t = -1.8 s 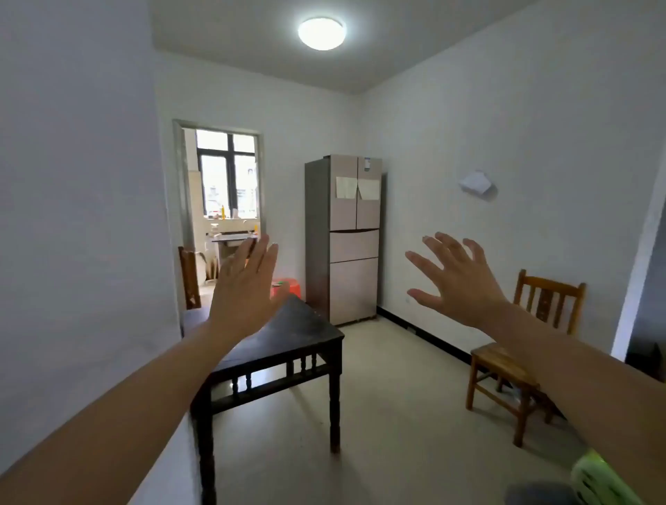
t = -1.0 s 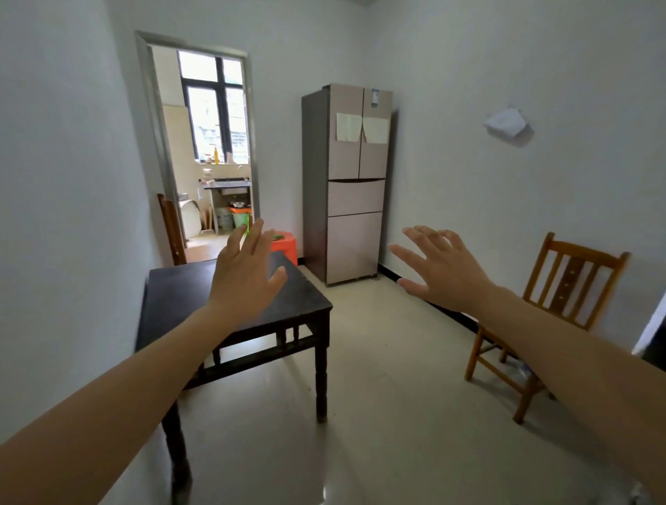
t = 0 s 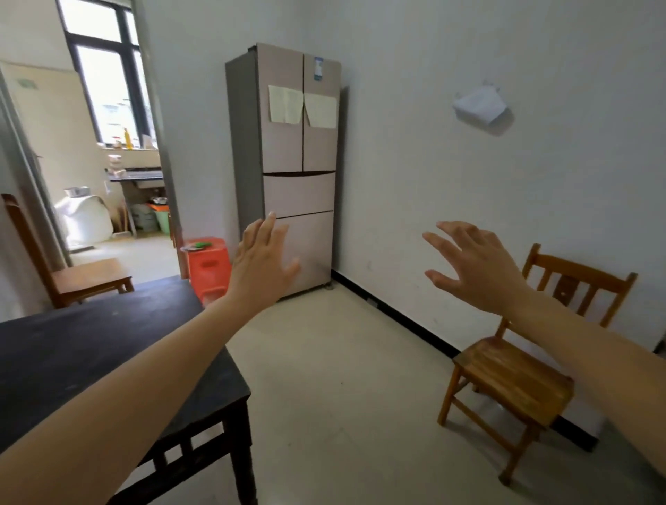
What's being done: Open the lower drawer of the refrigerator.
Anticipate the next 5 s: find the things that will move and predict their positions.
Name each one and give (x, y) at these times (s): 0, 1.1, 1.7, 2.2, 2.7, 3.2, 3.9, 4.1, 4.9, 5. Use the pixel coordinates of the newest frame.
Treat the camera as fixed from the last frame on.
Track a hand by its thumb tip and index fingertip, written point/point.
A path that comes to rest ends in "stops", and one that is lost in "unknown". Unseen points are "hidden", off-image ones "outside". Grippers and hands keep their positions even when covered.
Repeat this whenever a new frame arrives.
left hand: (295, 257)/(284, 222) (327, 196)/(321, 183) (321, 185)/(314, 177) (303, 177)/(295, 172) (292, 172)/(283, 170) (276, 176)/(265, 177) (263, 191)/(257, 191) (266, 187)/(255, 185) (274, 185)/(267, 185) (276, 187)/(268, 189)
right hand: (426, 270)/(429, 235) (386, 201)/(388, 191) (369, 190)/(367, 183) (346, 181)/(344, 169) (324, 171)/(322, 162) (303, 185)/(299, 177) (281, 182)/(279, 177) (280, 182)/(280, 177) (279, 188)/(283, 183) (280, 187)/(285, 183)

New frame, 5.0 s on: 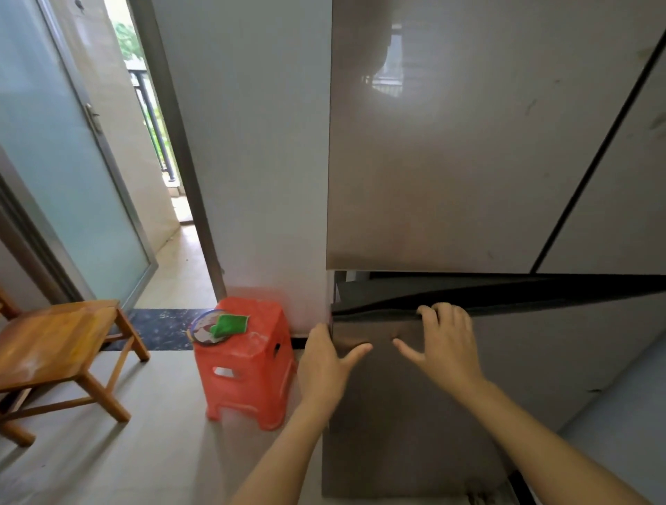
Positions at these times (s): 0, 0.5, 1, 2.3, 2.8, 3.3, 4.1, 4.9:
middle refrigerator door: (494, 354) (530, 383) (596, 488) outside outside outside outside outside
left hand: (371, 343)/(338, 335) (431, 455)/(375, 448) outside outside outside outside (439, 405)/(418, 372) (413, 322)/(422, 323)
right hand: (393, 342)/(423, 318) (454, 435)/(475, 379) outside unknown

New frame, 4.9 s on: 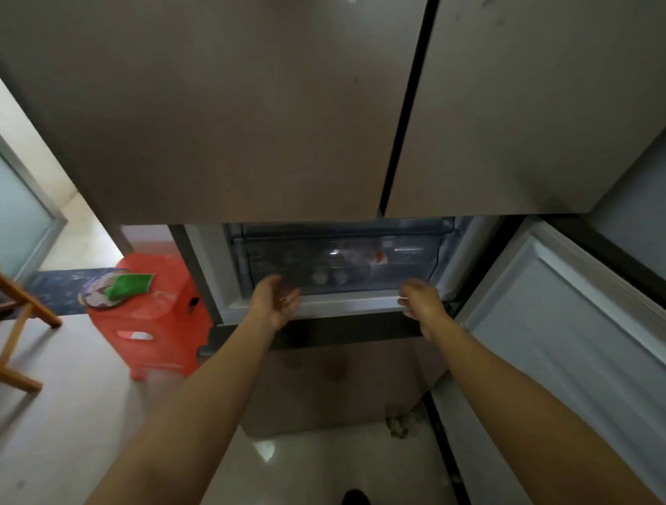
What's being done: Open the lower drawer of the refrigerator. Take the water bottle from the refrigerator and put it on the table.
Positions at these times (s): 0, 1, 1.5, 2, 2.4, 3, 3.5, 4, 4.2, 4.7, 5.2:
clear plastic refrigerator drawer: (343, 262) (348, 265) (351, 272) (353, 281) (354, 283) (362, 349) (379, 385) (379, 383) (381, 392) (387, 390) (406, 422)
left hand: (283, 278)/(291, 279) (281, 240)/(286, 241) (283, 242)/(285, 247) (283, 260)/(290, 273) (282, 262)/(290, 276) (281, 338)/(287, 357) (279, 373)/(289, 399) (278, 377)/(293, 403) (278, 379)/(293, 404) (282, 388)/(297, 411) (279, 434)/(253, 410)
right hand: (401, 287)/(399, 283) (425, 231)/(416, 235) (425, 227)/(412, 246) (424, 252)/(415, 264) (424, 255)/(417, 263) (457, 328)/(450, 342) (471, 360)/(461, 377) (471, 364)/(454, 366) (473, 368)/(457, 369) (480, 377)/(464, 379) (495, 365)/(485, 369)

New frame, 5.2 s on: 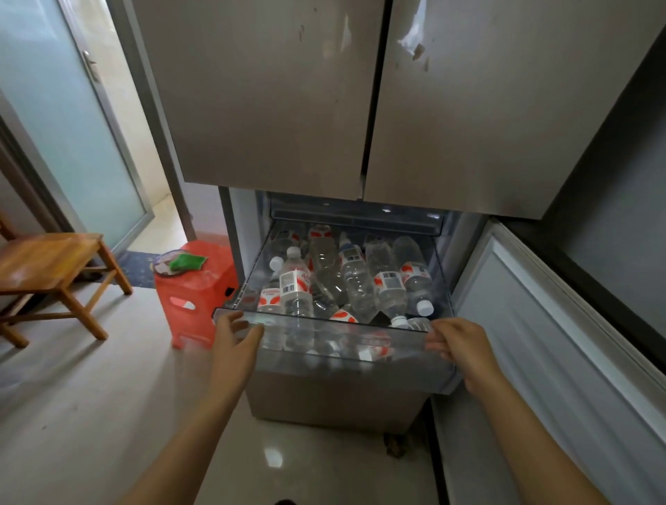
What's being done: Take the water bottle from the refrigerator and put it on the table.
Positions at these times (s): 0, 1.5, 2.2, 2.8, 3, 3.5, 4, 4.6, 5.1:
water bottle with red and white label: (386, 279) (386, 281) (390, 275) (389, 286) (382, 284) (390, 273) (433, 236) (270, 420) outside
water bottle with red and white label: (414, 274) (418, 291) (452, 304) (437, 311) (434, 309) (453, 307) (563, 288) (437, 366) (271, 482)
left hand: (259, 325)/(246, 310) (379, 331)/(394, 330) (400, 244)/(401, 225) (403, 240)/(399, 228) (396, 254)/(389, 243) (410, 272)/(402, 230) (454, 226)/(451, 166) (289, 427)/(248, 353) unknown
right hand: (435, 321)/(427, 324) (413, 305)/(408, 310) (454, 230)/(455, 232) (435, 246)/(453, 247) (430, 242)/(445, 240) (453, 234)/(464, 224) (573, 169)/(582, 166) (473, 367)/(488, 351) outside

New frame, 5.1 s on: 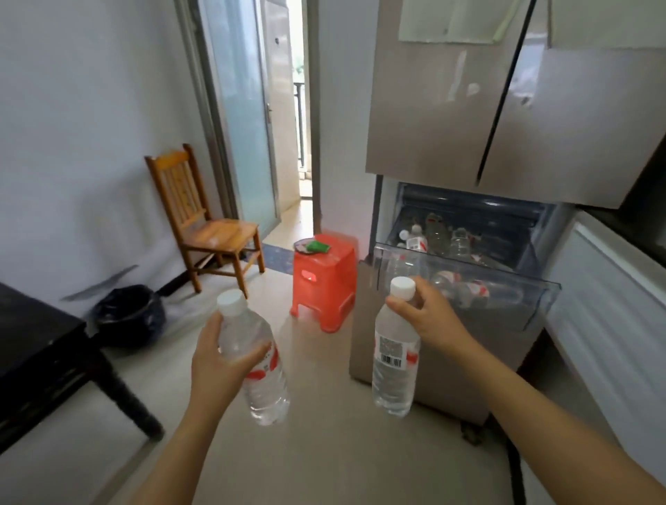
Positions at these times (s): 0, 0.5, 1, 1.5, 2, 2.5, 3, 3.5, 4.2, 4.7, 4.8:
water bottle with red and white label: (255, 359) outside hidden hidden hidden hidden hidden outside outside outside outside
water bottle with red and white label: (396, 349) (174, 470) outside hidden hidden hidden outside outside outside outside outside
left hand: (272, 344)/(238, 307) outside unknown
right hand: (383, 299)/(389, 287) (128, 432)/(142, 403) unknown

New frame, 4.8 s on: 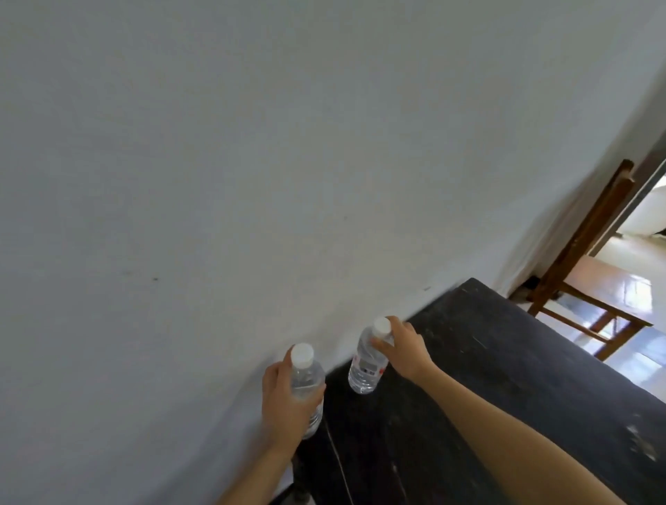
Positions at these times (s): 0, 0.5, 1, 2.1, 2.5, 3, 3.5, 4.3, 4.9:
water bottle with red and white label: (306, 393) (321, 384) (320, 387) (307, 399) hidden hidden hidden hidden hidden
left hand: (325, 376)/(303, 360) (339, 377)/(312, 357) (338, 379)/(304, 348) outside/(452, 470) outside unknown
right hand: (370, 336)/(381, 321) (361, 333)/(373, 320) (365, 362)/(406, 344) outside unknown

